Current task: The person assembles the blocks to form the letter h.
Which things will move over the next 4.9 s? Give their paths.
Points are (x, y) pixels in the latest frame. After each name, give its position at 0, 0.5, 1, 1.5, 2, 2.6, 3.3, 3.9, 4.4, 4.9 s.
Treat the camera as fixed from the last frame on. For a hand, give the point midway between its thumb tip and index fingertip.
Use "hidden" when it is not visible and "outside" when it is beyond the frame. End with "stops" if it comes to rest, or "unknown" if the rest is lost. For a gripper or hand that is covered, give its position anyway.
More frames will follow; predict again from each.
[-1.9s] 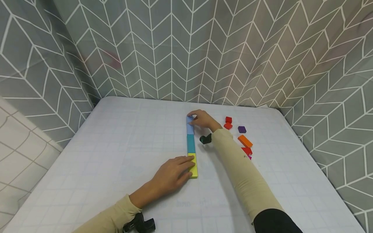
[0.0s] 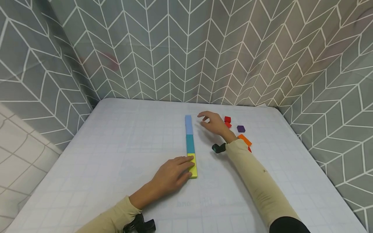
long red block: (249, 149) (249, 149) (249, 149) (249, 149) (249, 149) (242, 149) (239, 142) (226, 133) (217, 131) (212, 131)
right hand: (199, 119) (210, 122) (221, 122) (229, 127) (235, 135) (241, 149) (240, 145) (227, 136) (218, 134) (212, 134)

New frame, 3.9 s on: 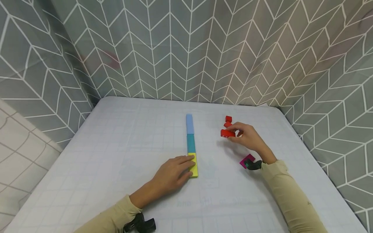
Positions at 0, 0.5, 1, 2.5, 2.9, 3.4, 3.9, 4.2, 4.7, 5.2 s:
long red block: (228, 133) (219, 132) (214, 132) (205, 134) (203, 135) stops
right hand: (228, 136) (219, 134) (213, 133) (203, 135) (201, 136) (200, 138) (199, 137) (199, 137) (199, 137) (208, 134)

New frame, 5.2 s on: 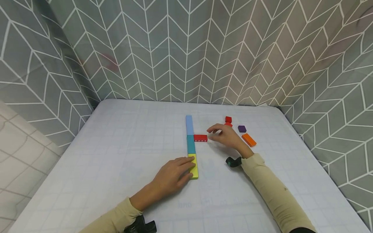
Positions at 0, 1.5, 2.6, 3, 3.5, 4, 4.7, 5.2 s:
small red square block: (228, 126) (227, 129) (219, 133) (216, 136) (212, 138) stops
right hand: (208, 135) (228, 130) (220, 135) (216, 137) (212, 139) (211, 140) (211, 140) (218, 129)

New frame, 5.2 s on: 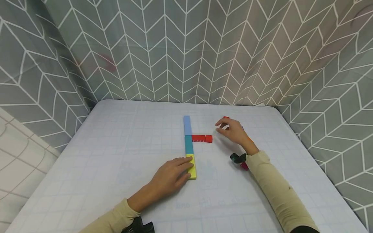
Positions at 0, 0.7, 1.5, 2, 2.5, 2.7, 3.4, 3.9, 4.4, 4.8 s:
small red square block: (226, 118) (226, 119) (226, 121) (225, 122) (224, 125) (223, 127) (219, 135) (217, 138) stops
right hand: (216, 128) (226, 118) (225, 121) (225, 122) (223, 125) (222, 127) (219, 136) (216, 139) stops

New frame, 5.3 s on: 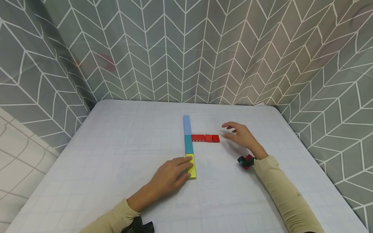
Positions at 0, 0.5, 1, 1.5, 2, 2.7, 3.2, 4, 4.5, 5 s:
small purple block: (240, 128) (240, 128) (240, 129) (240, 128) (239, 128) (228, 136) (221, 141) (217, 144) stops
right hand: (223, 131) (236, 127) (238, 129) (238, 128) (238, 129) (227, 137) (219, 143) (215, 146) stops

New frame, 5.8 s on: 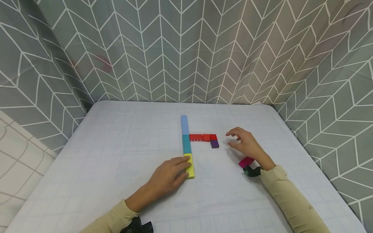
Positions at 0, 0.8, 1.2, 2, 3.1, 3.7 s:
orange rectangular block: hidden (244, 139) (243, 139) (238, 139) (227, 147) (221, 152)
right hand: (227, 140) (241, 140) (241, 141) (237, 141) (226, 149) (219, 155)

